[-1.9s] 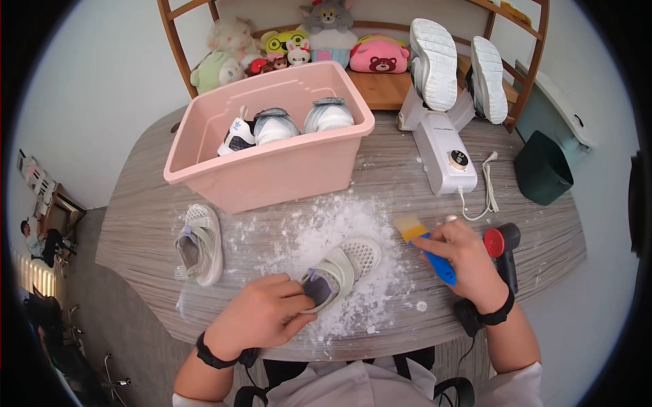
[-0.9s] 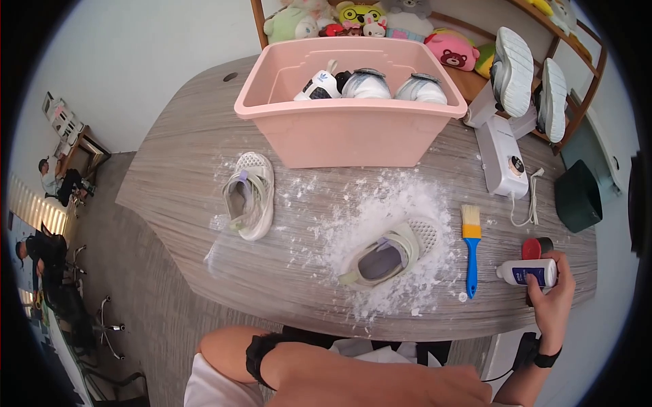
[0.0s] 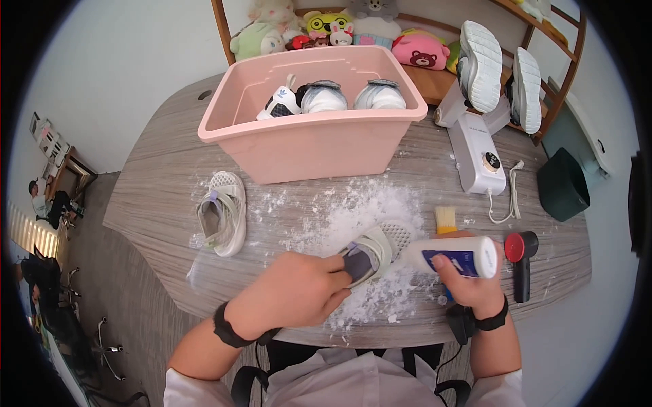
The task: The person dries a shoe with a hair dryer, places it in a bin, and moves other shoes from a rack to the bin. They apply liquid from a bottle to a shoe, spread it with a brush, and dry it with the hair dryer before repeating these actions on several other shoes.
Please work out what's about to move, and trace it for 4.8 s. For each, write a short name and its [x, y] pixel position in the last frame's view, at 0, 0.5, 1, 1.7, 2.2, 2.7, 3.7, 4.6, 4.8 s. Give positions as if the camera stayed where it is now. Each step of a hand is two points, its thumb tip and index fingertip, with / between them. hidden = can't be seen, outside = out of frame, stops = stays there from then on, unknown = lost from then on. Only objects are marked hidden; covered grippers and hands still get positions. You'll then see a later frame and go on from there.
white bottle with blue label: [454, 257] [453, 260] [446, 278] [459, 249] [447, 245] [449, 246] [459, 238] [440, 259] [449, 247]
pale green strapped shoe: [373, 254] [371, 260] [375, 258] [370, 255] [373, 263] [381, 263] [380, 263] [380, 275] [378, 274]
left hand: [340, 294]/[342, 284] [348, 278]/[345, 273] [349, 281]/[349, 276] [346, 284]/[345, 277] [344, 291]/[345, 286] [344, 283]/[354, 277] [349, 280]/[359, 276] [371, 278]/[365, 273] [370, 274]/[368, 268]
right hand: [431, 261]/[435, 245] [431, 262]/[434, 241] [420, 281]/[423, 257] [439, 251]/[441, 238] [428, 251]/[430, 238] [431, 248]/[435, 238] [444, 246]/[454, 237] [423, 270]/[424, 253] [428, 263]/[428, 244]

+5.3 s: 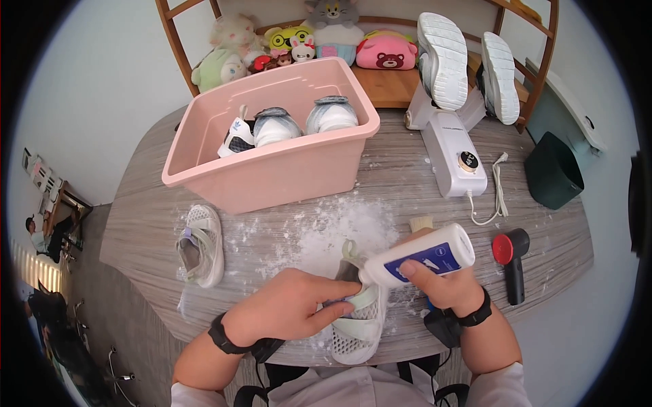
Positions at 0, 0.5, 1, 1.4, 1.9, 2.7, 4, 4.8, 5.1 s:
white bottle with blue label: [420, 257] [417, 247] [396, 278] [414, 248] [420, 232] [455, 260] stops
black and red hair dryer: [512, 254] [512, 254] [512, 254] [512, 254] [512, 254] [511, 254] [379, 289] [414, 282] [414, 290]
pale green strapped shoe: [359, 310] [342, 282] [328, 273] [341, 278] [351, 284] [337, 275] [329, 276] [335, 287] [340, 292]
left hand: [347, 310]/[358, 293] [318, 308]/[339, 298] [357, 328]/[351, 316] [323, 338]/[326, 331] [311, 333]/[315, 326] [313, 309]/[303, 298] [311, 310]/[298, 296] [309, 318]/[296, 308] [312, 325]/[299, 318]
right hand: [397, 268]/[400, 250] [399, 253]/[406, 238] [379, 294]/[380, 275] [392, 253]/[397, 246] [404, 240]/[406, 212] [513, 270]/[528, 260] [389, 310]/[376, 317] [422, 303]/[405, 305] [432, 301]/[415, 304]

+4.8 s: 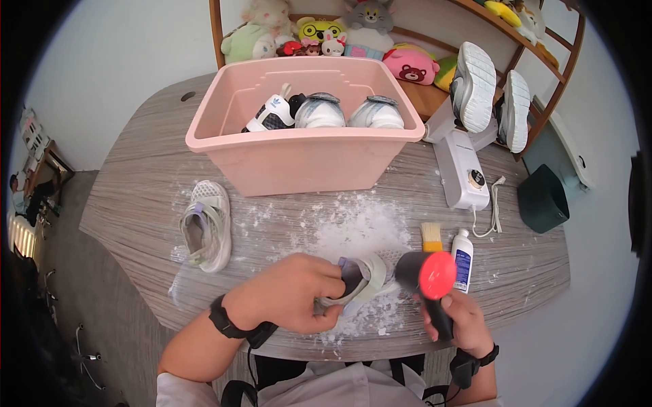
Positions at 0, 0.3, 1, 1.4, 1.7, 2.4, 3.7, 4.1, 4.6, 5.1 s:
black and red hair dryer: [429, 280] [428, 287] [430, 289] [419, 296] [430, 288] [426, 292] [422, 288] [430, 294] [445, 272] [458, 290]
pale green strapped shoe: [365, 279] [369, 284] [376, 281] [368, 278] [373, 281] [367, 284] [371, 285] [370, 261] [367, 261] [372, 272]
left hand: [335, 309]/[323, 299] [337, 317]/[326, 309] [346, 313]/[353, 303] [355, 305]/[353, 295] [346, 305]/[355, 298] [353, 319]/[338, 313] [358, 302]/[351, 291] [346, 298]/[337, 304] [343, 306]/[343, 307] [354, 303]/[374, 294]
right hand: [441, 298]/[421, 301] [448, 297]/[428, 300] [443, 305]/[427, 310] [431, 313]/[415, 316] [444, 303]/[426, 306] [443, 308]/[427, 309] [443, 301]/[414, 308] [451, 311]/[422, 314] [468, 289]/[421, 288] [476, 303]/[432, 308]

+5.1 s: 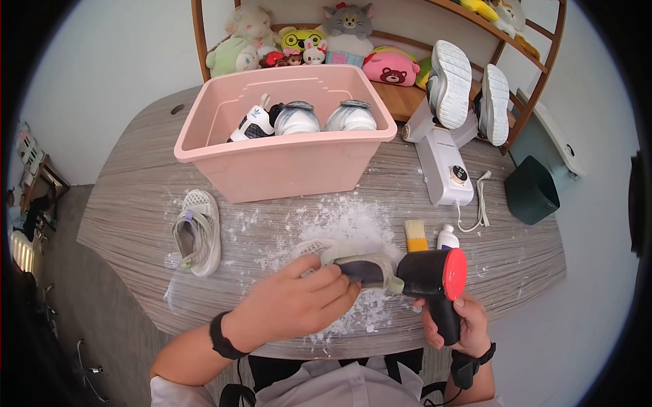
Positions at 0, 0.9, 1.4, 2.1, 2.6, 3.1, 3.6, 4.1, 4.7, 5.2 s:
black and red hair dryer: [434, 281] [393, 320] [386, 316] [453, 262] [482, 260] stops
pale green strapped shoe: [351, 269] [341, 296] [349, 294] [350, 305] [222, 259] [167, 229] [178, 244] stops
pale green strapped shoe: [197, 232] [197, 232] [197, 232] [197, 232] [197, 232] [197, 232] [225, 244] [234, 250] stops
black and gray sneaker with white sole: [450, 84] [450, 84] [450, 84] [450, 84] [450, 84] [450, 84] [450, 84] [481, 45] [278, 34] [237, 87]
left hand: [336, 299]/[354, 289] [350, 354]/[344, 339] [347, 356]/[349, 343] [310, 353]/[329, 338] [221, 329]/[221, 324] [178, 273]/[169, 249] [217, 304]/[211, 272] [202, 298]/[194, 247] [244, 69]/[247, 51] [228, 76]/[230, 78]
right hand: [459, 295]/[415, 302] [416, 331]/[392, 344] [410, 329]/[388, 331] [461, 280]/[452, 270] [484, 280]/[490, 271] [498, 278]/[507, 260] [449, 120]/[485, 77] [483, 51]/[489, 42] [436, 98]/[466, 42] [482, 122]/[506, 101]

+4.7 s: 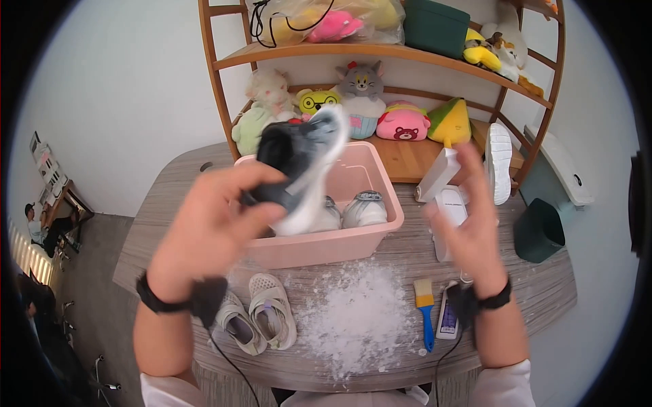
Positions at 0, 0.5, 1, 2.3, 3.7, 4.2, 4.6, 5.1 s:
pale green strapped shoe: [238, 324] [238, 324] [238, 324] [238, 324] [527, 169] [496, 140] [494, 139] [489, 148]
black and gray sneaker with white sole: [301, 168] [266, 182] [260, 193] stops
black and gray sneaker with white sole: [497, 163] [497, 157] [511, 140] [322, 180] stops
left hand: [280, 216]/[279, 191] [259, 175]/[261, 174] [253, 188]/[249, 154] [228, 276]/[224, 256] [261, 362]/[264, 355] [262, 358]/[265, 352] stops
right hand: [431, 209]/[463, 144] [485, 185]/[509, 159] [530, 151]/[506, 138] [344, 318]/[331, 287] [520, 173]/[531, 161] [492, 152]/[516, 134] [496, 145]/[516, 132] [487, 162]/[507, 149]

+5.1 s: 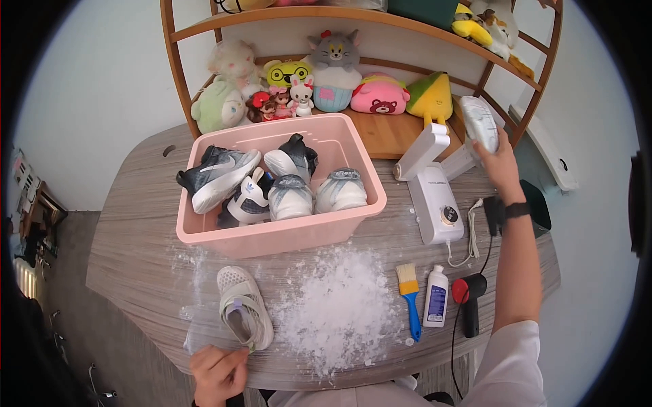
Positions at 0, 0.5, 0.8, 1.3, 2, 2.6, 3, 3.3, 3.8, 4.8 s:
pale green strapped shoe: [478, 125] [484, 137] stops
pale green strapped shoe: [244, 307] [244, 308] [285, 328] [482, 153] [426, 116] [435, 138] stops
black and gray sneaker with white sole: [220, 177] [220, 177] [220, 177] [220, 177] [220, 177] [224, 176] [318, 312] [325, 326] [336, 328] [348, 330]
left hand: [240, 359]/[243, 356] [264, 357]/[254, 345] [287, 380]/[279, 365] [320, 333]/[328, 311] [267, 307]/[280, 302] [210, 192]/[199, 182] [297, 373]/[298, 362] [333, 377]/[328, 371] [328, 352]/[321, 330] [325, 322]/[340, 307]
right hand: [476, 140]/[497, 128] [476, 183]/[498, 162] [421, 312]/[407, 275] [490, 146]/[490, 122] [414, 133]/[444, 97] [430, 241]/[463, 181] [367, 336]/[365, 283] [348, 329]/[353, 277] [345, 342]/[343, 291] [366, 360]/[362, 352]

